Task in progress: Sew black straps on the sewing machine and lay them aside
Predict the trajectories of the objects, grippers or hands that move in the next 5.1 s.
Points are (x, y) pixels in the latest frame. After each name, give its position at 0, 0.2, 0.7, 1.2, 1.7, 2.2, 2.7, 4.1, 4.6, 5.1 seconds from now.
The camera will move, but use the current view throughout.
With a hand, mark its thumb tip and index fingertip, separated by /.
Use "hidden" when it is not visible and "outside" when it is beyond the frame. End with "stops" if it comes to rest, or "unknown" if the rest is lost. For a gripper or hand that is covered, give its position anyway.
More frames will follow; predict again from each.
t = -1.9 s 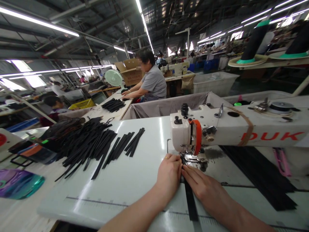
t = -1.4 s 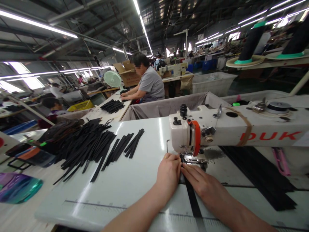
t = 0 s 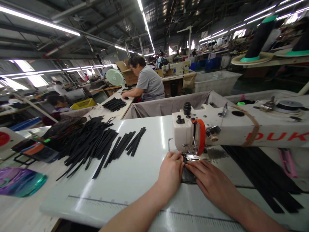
black fabric strap: (185, 160) (185, 159) (183, 159) (177, 152) (190, 183) (190, 184) (190, 180) (185, 158) stops
left hand: (184, 161)/(186, 166) (184, 159)/(186, 167) (181, 158)/(184, 159) (174, 155)/(174, 160) (185, 170)/(185, 171) (185, 171)/(184, 173) (185, 168)/(186, 169) (185, 165)/(188, 166) (185, 163)/(186, 167) (185, 162)/(185, 167)
right hand: (199, 174)/(186, 167) (199, 174)/(185, 166) (197, 174)/(186, 166) (196, 174)/(184, 167) (195, 181)/(185, 177) (194, 182)/(185, 178) (196, 181)/(187, 177) (196, 172)/(184, 164) stops

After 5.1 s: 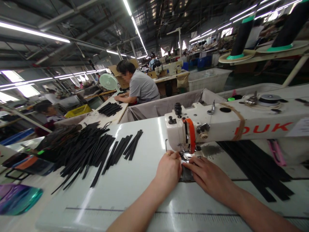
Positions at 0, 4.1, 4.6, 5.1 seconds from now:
small bunch of black straps: (132, 145) (129, 145) (117, 145) (117, 145)
left hand: (182, 162)/(183, 166) (131, 147)/(135, 143) (159, 152)/(161, 154) (163, 155)/(166, 153)

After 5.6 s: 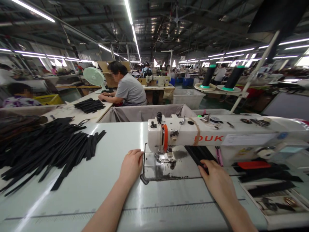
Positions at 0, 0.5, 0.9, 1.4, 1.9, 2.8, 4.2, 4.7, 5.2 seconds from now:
black fabric strap: (198, 160) (161, 191) (160, 180) (159, 178) (159, 177) (158, 165) (158, 158) (155, 156) (156, 187)
left hand: (142, 156)/(145, 154) (161, 167)/(159, 168) (151, 161)/(153, 160) (155, 160)/(158, 164) (155, 160)/(158, 165) (156, 162)/(160, 167) (157, 161)/(158, 166) (153, 155)/(156, 156) (154, 165)/(155, 169)

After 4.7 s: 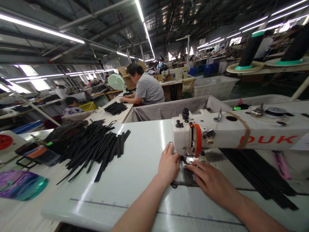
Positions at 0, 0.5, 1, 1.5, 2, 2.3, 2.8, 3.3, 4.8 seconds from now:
black fabric strap: (182, 159) (186, 194) (189, 197) (191, 197) (189, 182) (186, 172) (185, 164) stops
left hand: (178, 157)/(182, 158) (182, 168)/(183, 173) (184, 172)/(187, 171) (183, 170)/(187, 169) (184, 168)/(187, 169) (185, 170)/(187, 168) (184, 171)/(186, 175) stops
right hand: (197, 173)/(187, 167) (193, 179)/(184, 171) (194, 180)/(185, 173) (193, 180)/(185, 173) (196, 182)/(188, 182) (195, 184)/(189, 187) (193, 175)/(186, 171) (195, 175)/(185, 170) (196, 175)/(187, 172)

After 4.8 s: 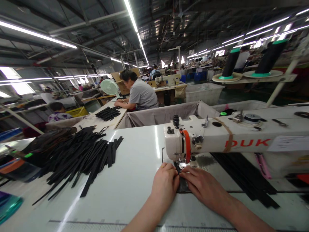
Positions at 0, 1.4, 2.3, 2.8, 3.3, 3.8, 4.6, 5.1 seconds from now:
black fabric strap: (177, 168) (115, 166) stops
black fabric strap: hidden (185, 202) (183, 198) (184, 197) (179, 179) (178, 170) (178, 167) (164, 157)
left hand: (177, 176)/(180, 180) (174, 172)/(173, 167) (177, 173)/(177, 176) (175, 170)/(178, 176) (175, 170)/(179, 177) (176, 171)/(179, 177) (176, 171)/(179, 177) (165, 157)/(167, 158)
right hand: (188, 179)/(180, 177) (191, 189)/(177, 187) (194, 189)/(176, 182) (192, 185)/(176, 179) (189, 190)/(184, 198) (189, 181)/(179, 177) stops

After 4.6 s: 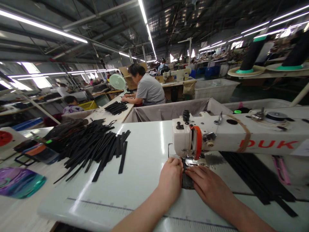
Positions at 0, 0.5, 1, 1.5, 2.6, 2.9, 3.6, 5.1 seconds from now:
black fabric strap: (184, 163) (170, 153) (187, 190) (188, 188) (188, 186) (187, 182) (184, 166) (184, 160)
left hand: (182, 167)/(185, 173) (171, 153)/(173, 154) (183, 177)/(185, 173) (185, 174)/(186, 173) (184, 171)/(186, 172) (183, 170)/(186, 171) (183, 169)/(187, 172) (183, 167)/(185, 170)
right hand: (196, 178)/(185, 173) (196, 178)/(185, 175) (192, 182)/(187, 177) (191, 180)/(185, 174) (191, 177)/(185, 172) stops

